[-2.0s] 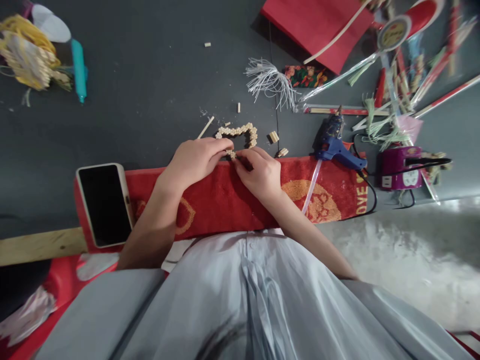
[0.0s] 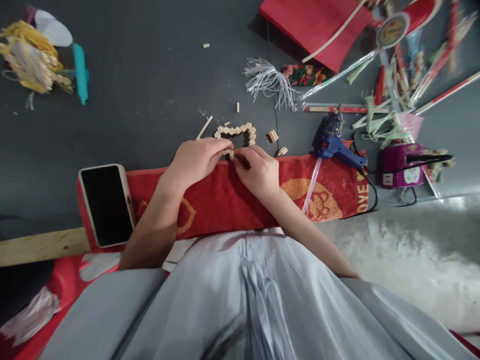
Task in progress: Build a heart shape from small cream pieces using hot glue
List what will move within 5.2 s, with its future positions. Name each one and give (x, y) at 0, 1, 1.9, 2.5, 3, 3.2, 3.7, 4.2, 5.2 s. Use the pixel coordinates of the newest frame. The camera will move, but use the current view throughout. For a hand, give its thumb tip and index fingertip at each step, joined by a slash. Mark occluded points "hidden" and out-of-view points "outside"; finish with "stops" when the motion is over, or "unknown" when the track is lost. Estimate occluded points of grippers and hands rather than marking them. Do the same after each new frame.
left hand: (225, 151)/(232, 150) (223, 151)/(234, 145) (201, 140)/(204, 131) (204, 140)/(208, 134) (215, 154)/(213, 126) (220, 157)/(215, 129) (224, 157)/(220, 130) (224, 158)/(220, 131) (213, 148)/(218, 137)
right hand: (236, 157)/(233, 156) (238, 159)/(235, 155) (234, 182)/(242, 192) (246, 168)/(252, 179) (256, 153)/(248, 116) (252, 151)/(243, 122) (257, 151)/(247, 127) (235, 138)/(230, 132) (265, 125)/(253, 126)

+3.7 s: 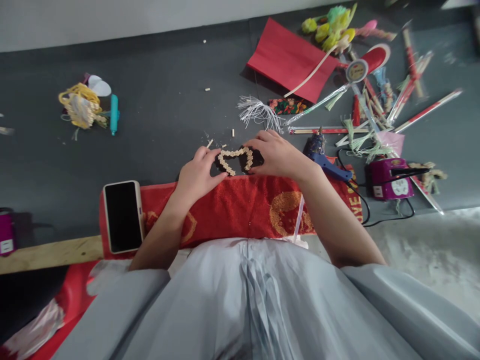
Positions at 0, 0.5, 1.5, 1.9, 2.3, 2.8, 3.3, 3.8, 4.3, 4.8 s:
left hand: (223, 174)/(220, 152) (223, 174)/(220, 152) (214, 167)/(218, 157) (209, 165)/(217, 159) (209, 165)/(216, 159) (209, 165)/(216, 159) (209, 165)/(217, 160) (209, 164)/(215, 159) (215, 166)/(218, 159) (214, 164)/(216, 156)
right hand: (252, 168)/(243, 148) (232, 157)/(228, 152) (257, 147)/(248, 148) (255, 145)/(246, 148) (255, 144)/(245, 146) (255, 145)/(245, 141) (257, 145)/(246, 138) (264, 148)/(251, 139) (262, 151)/(250, 144) (260, 151)/(249, 142)

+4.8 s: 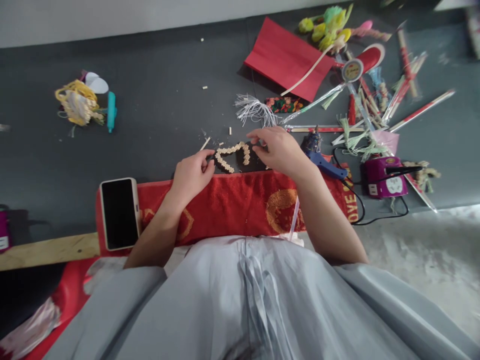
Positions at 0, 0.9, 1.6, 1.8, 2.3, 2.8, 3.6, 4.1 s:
left hand: (211, 162)/(213, 154) (216, 167)/(212, 143) (213, 148)/(215, 143) (214, 148)/(214, 144) (216, 148)/(216, 145) stops
right hand: (257, 148)/(246, 140) (253, 140)/(241, 141) (248, 141)/(244, 146) stops

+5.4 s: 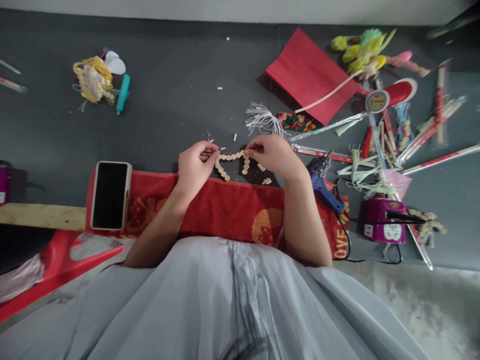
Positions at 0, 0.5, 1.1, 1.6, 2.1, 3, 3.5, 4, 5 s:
heart outline of cream pieces: (233, 159) (232, 159) (233, 159) (232, 159) (232, 159) (232, 159) (231, 160) (229, 160) (224, 169)
left hand: (216, 153)/(218, 150) (216, 153)/(219, 151) (216, 153)/(219, 151) (211, 154)/(214, 152) (204, 171)/(208, 167) (213, 182)/(219, 177) (214, 184)/(224, 177) (215, 186)/(226, 177) (233, 195)/(244, 184)
right hand: (247, 152)/(245, 154) (247, 152)/(245, 155) (248, 152)/(244, 155) (260, 150)/(253, 152) (266, 168)/(257, 171) (240, 178)/(235, 177) (236, 173)/(236, 178) (243, 171)/(242, 174) (270, 200)/(269, 203)

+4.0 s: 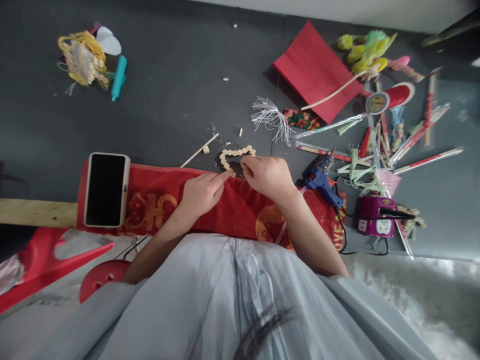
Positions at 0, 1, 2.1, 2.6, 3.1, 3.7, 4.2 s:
heart outline of cream pieces: (237, 155) (243, 163) stops
small cluster of cream pieces: (206, 150) (206, 150) (206, 150) (213, 156) (222, 165) (238, 172) (250, 181)
left hand: (219, 181)/(230, 173) (239, 191)/(250, 180) (220, 173)/(223, 159) (206, 149)/(201, 152) (217, 169)/(221, 167) (239, 167)/(231, 174) (257, 187)/(241, 192)
right hand: (249, 167)/(246, 170) (277, 196)/(275, 199) (265, 185)/(260, 188) (337, 84)/(331, 79) (284, 80)/(280, 57) (244, 173)/(233, 169) (249, 188)/(247, 180)

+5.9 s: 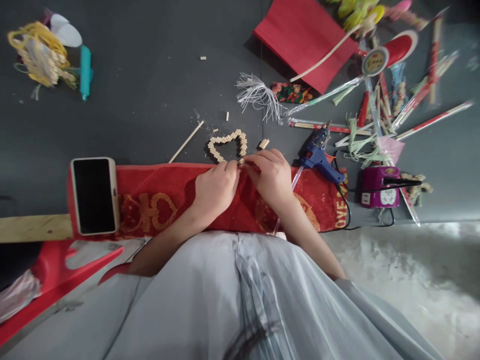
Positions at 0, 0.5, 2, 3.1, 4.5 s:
left hand: (235, 171)/(232, 171) (239, 172)/(237, 171) (237, 164)/(233, 164) (237, 164)/(232, 168) (227, 164)/(224, 165)
right hand: (244, 163)/(241, 163) (244, 169)/(242, 168) (255, 153)/(234, 130) (251, 151)/(237, 151) (260, 155)/(251, 152)

